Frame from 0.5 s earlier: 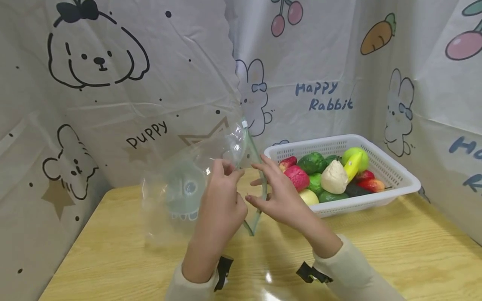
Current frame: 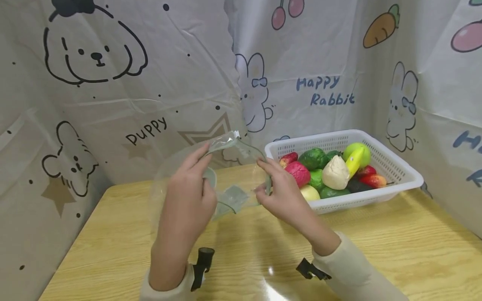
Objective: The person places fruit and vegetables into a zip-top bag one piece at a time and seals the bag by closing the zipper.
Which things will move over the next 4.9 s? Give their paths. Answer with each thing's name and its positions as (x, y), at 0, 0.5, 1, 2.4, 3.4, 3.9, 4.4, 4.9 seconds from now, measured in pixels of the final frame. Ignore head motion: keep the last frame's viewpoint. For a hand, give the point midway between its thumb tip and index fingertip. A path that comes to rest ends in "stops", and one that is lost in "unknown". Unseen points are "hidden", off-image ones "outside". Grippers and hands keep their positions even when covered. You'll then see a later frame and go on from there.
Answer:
clear zip-top bag: (211, 184) (219, 170) (222, 168) (203, 207) (207, 200) (222, 167) (226, 162) (232, 170)
red cabbage: (297, 174) (297, 174) (290, 176) (293, 153) (297, 152) (288, 138) (285, 127) (268, 153)
left hand: (202, 166) (229, 173) (232, 159) (260, 173) (239, 186) (225, 154) (225, 155) (220, 154)
right hand: (254, 174) (263, 159) (279, 175) (282, 153) (286, 152) (281, 140) (279, 134) (263, 154)

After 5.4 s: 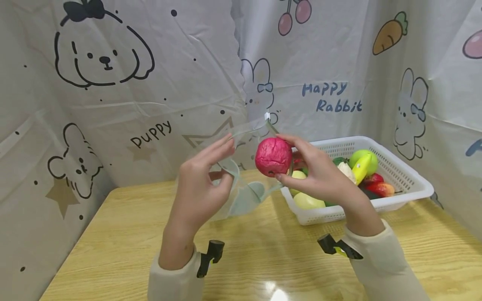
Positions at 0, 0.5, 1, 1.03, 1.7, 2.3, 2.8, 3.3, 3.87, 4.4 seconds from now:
red cabbage: (273, 157) (210, 221) (209, 221) (209, 221) hidden hidden (201, 223) stops
cream-white cabbage: (345, 173) (345, 173) (345, 173) (345, 173) (345, 173) (338, 183) (338, 183) (339, 182) (336, 177) (315, 160)
left hand: (225, 157) (225, 157) (224, 155) (224, 155) (248, 162) (238, 157) stops
right hand: (269, 158) (270, 157) (270, 157) (270, 158) (271, 165) (309, 156) (320, 176) (320, 176) (318, 170) (302, 150)

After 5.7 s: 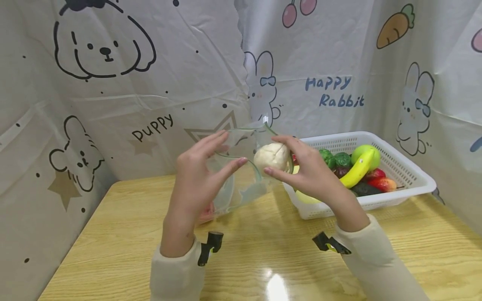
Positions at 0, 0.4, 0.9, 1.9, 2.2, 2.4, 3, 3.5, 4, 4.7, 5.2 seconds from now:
cream-white cabbage: (272, 160) (273, 160) (256, 171) (218, 200) (219, 200) (219, 201) (220, 202) (221, 202) stops
right hand: (262, 155) (264, 154) (265, 154) (264, 155) (265, 155) (265, 156) (285, 146) (333, 129) (348, 150) (338, 167) (338, 175)

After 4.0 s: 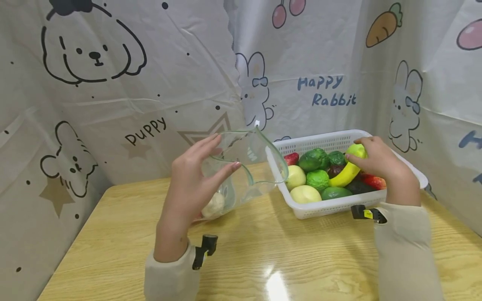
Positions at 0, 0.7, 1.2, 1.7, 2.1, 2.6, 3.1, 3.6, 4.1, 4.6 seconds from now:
yellow banana: (349, 172) (348, 175) (345, 177) (342, 182) (342, 181) (343, 178) (340, 164) (326, 144) (297, 146) (270, 166)
right hand: (341, 149) (331, 166) (331, 174) (334, 181) (332, 182) (338, 177) (335, 166) (323, 145) (299, 150) (277, 169)

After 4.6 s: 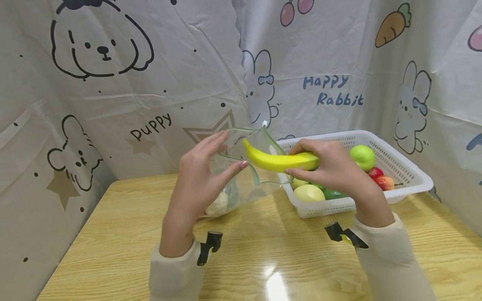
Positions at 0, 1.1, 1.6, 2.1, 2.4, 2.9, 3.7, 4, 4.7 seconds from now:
cream-white cabbage: (217, 203) hidden hidden (219, 203) (218, 203) (217, 203) (220, 194) (221, 194) (224, 195)
yellow banana: (279, 162) (271, 173) (270, 174) (268, 176) (247, 193) (245, 193) (229, 196) (231, 196) (234, 198)
right hand: (282, 167) (272, 175) (272, 173) (270, 170) (269, 169) (266, 165) (265, 150) (267, 151) (294, 147)

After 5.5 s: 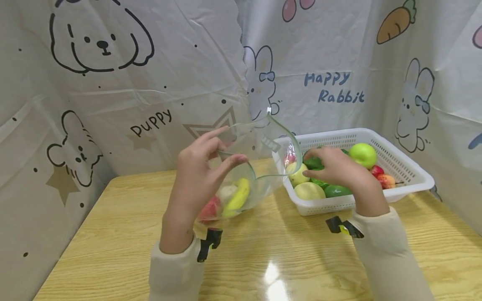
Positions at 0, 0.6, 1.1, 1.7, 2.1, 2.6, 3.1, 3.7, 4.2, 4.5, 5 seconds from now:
large pale yellow pear: (309, 191) (304, 190) (303, 190) (303, 191) (304, 188) (305, 163) (320, 122) (288, 137) (284, 148) stops
right hand: (295, 169) (292, 192) (290, 192) (291, 193) (291, 190) (292, 161) (315, 116) (283, 130) (274, 143) stops

